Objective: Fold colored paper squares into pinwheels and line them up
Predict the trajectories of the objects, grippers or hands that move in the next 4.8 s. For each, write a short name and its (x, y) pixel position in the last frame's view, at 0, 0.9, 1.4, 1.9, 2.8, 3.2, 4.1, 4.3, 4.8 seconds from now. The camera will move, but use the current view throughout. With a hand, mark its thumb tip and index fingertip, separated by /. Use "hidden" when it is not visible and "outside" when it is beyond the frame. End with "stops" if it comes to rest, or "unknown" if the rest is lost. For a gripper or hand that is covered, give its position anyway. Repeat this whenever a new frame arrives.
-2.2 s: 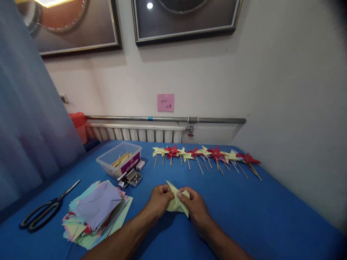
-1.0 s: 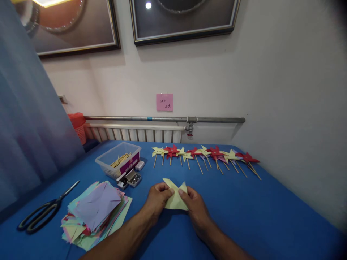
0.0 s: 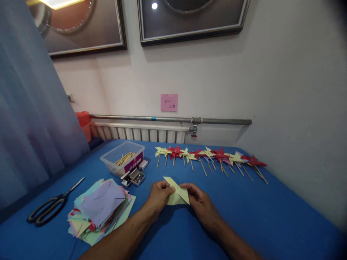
pale yellow paper pinwheel: (177, 193) (179, 197) (179, 198) (179, 198) (180, 197) (180, 200) (173, 188) (175, 188) (178, 191)
left hand: (177, 188)/(171, 191) (182, 194)/(175, 196) (181, 195)/(176, 197) (182, 194)/(176, 197) (183, 193)/(175, 196) (183, 197)/(177, 197) (175, 184)/(171, 184) (177, 186)/(175, 184) (181, 189)/(180, 188)
right hand: (182, 192)/(179, 187) (180, 194)/(180, 181) (179, 197)/(178, 185) (180, 193)/(179, 187) (180, 193)/(179, 187) (180, 196)/(178, 188) (177, 201)/(174, 195) (179, 193)/(178, 197) (181, 191)/(184, 199)

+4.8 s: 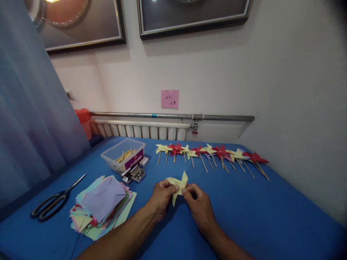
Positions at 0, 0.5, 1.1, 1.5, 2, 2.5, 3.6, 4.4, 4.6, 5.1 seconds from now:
small metal thumbtack: hidden hidden hidden hidden hidden hidden (165, 188) (176, 187) hidden hidden
left hand: (182, 186)/(180, 185) (182, 186)/(176, 189) (182, 189)/(177, 191) (182, 186)/(176, 190) (138, 174)/(140, 175) (138, 168)/(138, 167) (161, 188)/(167, 189) (175, 187)/(175, 191) (179, 189)/(179, 193) (179, 191)/(180, 195)
right hand: (182, 187)/(185, 195) (181, 185)/(183, 184) (180, 186)/(177, 185) (180, 186)/(179, 187) (182, 186)/(181, 185) (182, 186)/(181, 186) (182, 184)/(180, 182) (182, 185)/(181, 185) stops

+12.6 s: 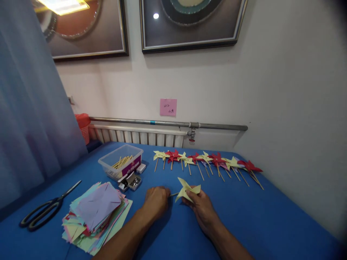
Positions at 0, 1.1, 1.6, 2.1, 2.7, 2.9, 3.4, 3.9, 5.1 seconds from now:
left hand: (166, 195)/(167, 199) (173, 194)/(173, 198) stops

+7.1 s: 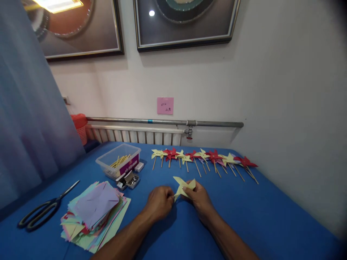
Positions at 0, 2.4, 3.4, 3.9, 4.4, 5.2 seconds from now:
pale yellow paper pinwheel: (183, 186) (190, 153) stops
left hand: (170, 197)/(174, 200) (173, 192)/(173, 196) (171, 193)/(172, 196) (172, 194)/(174, 199) (140, 204)/(144, 206) (97, 217)/(96, 212)

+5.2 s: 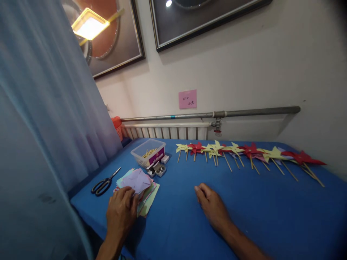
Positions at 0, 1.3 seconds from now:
left hand: (136, 193)/(135, 190) (147, 183)/(148, 177)

